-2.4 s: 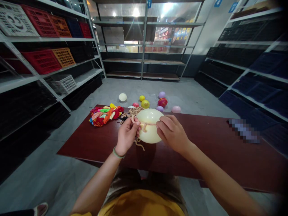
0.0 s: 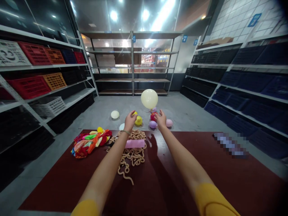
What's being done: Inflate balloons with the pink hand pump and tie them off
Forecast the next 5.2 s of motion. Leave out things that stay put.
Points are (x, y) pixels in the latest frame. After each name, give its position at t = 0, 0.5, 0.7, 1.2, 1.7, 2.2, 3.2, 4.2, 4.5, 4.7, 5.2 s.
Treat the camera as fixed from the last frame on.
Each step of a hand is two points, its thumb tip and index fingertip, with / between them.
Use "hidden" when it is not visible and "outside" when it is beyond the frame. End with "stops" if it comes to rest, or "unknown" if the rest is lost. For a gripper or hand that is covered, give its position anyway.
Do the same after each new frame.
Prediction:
orange balloon: (92, 144) (92, 144) (92, 144) (92, 144) (92, 142) (112, 148) (114, 150) (93, 143) (93, 144) (94, 144) (97, 143)
pink hand pump: (133, 144) (133, 144) (133, 144) (133, 144) (133, 144) (133, 144) (130, 145) (131, 144) (129, 152) (128, 154) (125, 153)
left hand: (138, 114)/(136, 111) (122, 127)/(122, 125) (108, 136)/(110, 134) (86, 148)/(89, 147) (81, 148)/(86, 148) (100, 150)/(105, 151) (120, 148)/(118, 141) (103, 139)/(97, 136) (100, 139)/(96, 136) (101, 139)/(97, 136) (105, 140)/(103, 136)
right hand: (155, 110)/(157, 108) (141, 122)/(141, 122) (126, 131)/(125, 130) (101, 136)/(97, 137) (97, 136)/(96, 136) (116, 138)/(114, 140) (136, 151)/(132, 150) (135, 151)/(131, 140) (134, 159)/(128, 146) (132, 161)/(126, 148) (130, 160)/(124, 148)

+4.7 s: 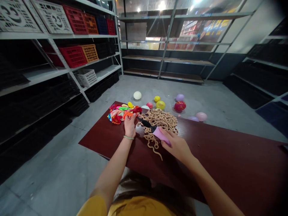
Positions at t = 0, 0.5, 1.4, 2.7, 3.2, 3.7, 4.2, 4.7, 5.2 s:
orange balloon: (128, 115) (132, 115) (123, 104) (132, 106) (122, 102) (134, 107) (120, 103) (130, 107) (120, 105)
pink hand pump: (159, 133) (156, 132) (171, 150) (164, 146) (173, 156) (163, 146) (173, 158) (160, 144) (171, 156)
left hand: (135, 113)/(130, 110) (140, 114)/(136, 111) (134, 103)/(136, 107) (146, 115)/(146, 120) (138, 107)/(137, 112) (149, 115)/(148, 121) (137, 107)/(137, 113) (146, 115)/(145, 120) (136, 109)/(136, 113)
right hand: (164, 141)/(159, 128) (161, 139)/(157, 127) (173, 158)/(172, 142) (165, 155)/(165, 138) (176, 166)/(174, 148) (164, 154)/(164, 137) (177, 168)/(174, 149) (162, 153)/(162, 136) (175, 166)/(173, 149)

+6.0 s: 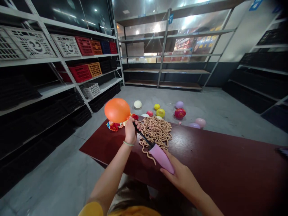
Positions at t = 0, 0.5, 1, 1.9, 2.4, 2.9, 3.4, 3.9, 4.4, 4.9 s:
orange balloon: (117, 110) (117, 115) (124, 114) (124, 107) (113, 110) (122, 113) (118, 110) (122, 109) (118, 111) (120, 109)
pink hand pump: (159, 156) (159, 157) (153, 148) (153, 147) (164, 160) (155, 150) (165, 159) (161, 155) (161, 154) (163, 159)
left hand: (134, 116)/(134, 121) (132, 117)/(132, 121) (139, 119)/(139, 124) (139, 119)/(139, 124) (131, 114)/(132, 119) (138, 119)/(139, 124) (136, 117)/(136, 121) stops
right hand: (164, 167)/(162, 149) (164, 167)/(162, 150) (157, 158)/(157, 142) (156, 155)/(156, 140) (169, 169)/(167, 152) (159, 160)/(158, 144) (169, 167)/(167, 152) (165, 165)/(163, 148) (164, 162)/(163, 148) (167, 170)/(166, 153)

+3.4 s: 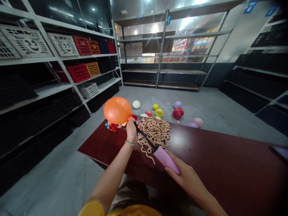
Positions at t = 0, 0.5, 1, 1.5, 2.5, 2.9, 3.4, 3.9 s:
orange balloon: (117, 110) (121, 109) (117, 111) (119, 109) (115, 110) (120, 109) (114, 113) (124, 108)
pink hand pump: (164, 158) (160, 154) (160, 153) (162, 158) (167, 162) (156, 150) (165, 162) (155, 149)
left hand: (135, 117)/(135, 121) (138, 117)/(138, 122) (135, 116)/(135, 120) (136, 116)/(136, 121) (133, 114)/(133, 118) (139, 119)/(139, 124) (134, 116)/(135, 120) (140, 120)/(141, 126)
right hand: (168, 166)/(165, 151) (164, 164)/(162, 148) (163, 161)/(162, 147) (166, 168)/(165, 152) (172, 172)/(170, 155) (159, 158)/(159, 144) (170, 173)/(168, 155) (158, 158)/(158, 143)

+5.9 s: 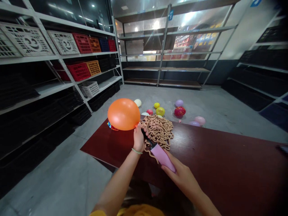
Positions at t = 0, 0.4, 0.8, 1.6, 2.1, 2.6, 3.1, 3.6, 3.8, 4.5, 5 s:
orange balloon: (124, 114) (123, 118) (121, 115) (115, 110) (119, 109) (130, 109) (188, 96) (206, 118) (197, 117) (203, 124) (200, 124)
pink hand pump: (161, 155) (159, 152) (161, 156) (140, 123) (147, 126) (149, 127) (156, 133) stops
left hand: (141, 123)/(142, 129) (143, 124)/(145, 129) (138, 119)/(141, 125) (130, 124)/(132, 131) (132, 125)/(134, 132) (139, 127)/(138, 135) (167, 123)/(163, 128) (178, 131)/(169, 136) (174, 127)/(167, 136) (168, 128)/(165, 135) (168, 135)/(162, 133)
right hand: (164, 166)/(164, 150) (161, 161)/(161, 147) (165, 167)/(165, 151) (148, 127)/(144, 120) (154, 131)/(150, 123) (158, 130)/(155, 121) (173, 124)/(162, 113) (183, 130)/(174, 124) (180, 131)/(172, 127) (173, 129)/(166, 128) (172, 131)/(166, 131)

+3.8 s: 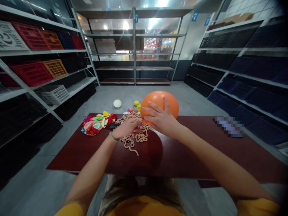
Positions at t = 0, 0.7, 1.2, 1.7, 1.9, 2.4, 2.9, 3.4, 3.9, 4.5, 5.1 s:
orange balloon: (160, 107) (164, 111) (163, 112) (161, 113) (162, 112) (161, 114) (156, 111) (132, 109) (124, 109) (137, 109) (149, 113)
piece of tan string: hidden hidden hidden hidden hidden hidden hidden hidden (142, 133) (141, 126) (128, 116)
left hand: (144, 119)/(140, 128) (140, 120)/(139, 128) (140, 126)/(136, 127) (136, 125)/(134, 126) (139, 129)/(140, 128) (141, 131)/(140, 131) (136, 128)/(134, 129) (122, 123)/(121, 124) (123, 125)/(122, 126) (129, 123)/(128, 124) (133, 126)/(133, 125)
right hand: (150, 121)/(143, 119) (144, 121)/(140, 121) (144, 123)/(140, 124) (143, 123)/(141, 123) (144, 124)/(141, 124) (144, 126)/(141, 127) (140, 125)/(134, 125) (143, 134)/(141, 133) (142, 133)/(140, 133) (143, 124)/(141, 125) (132, 111)/(133, 114)

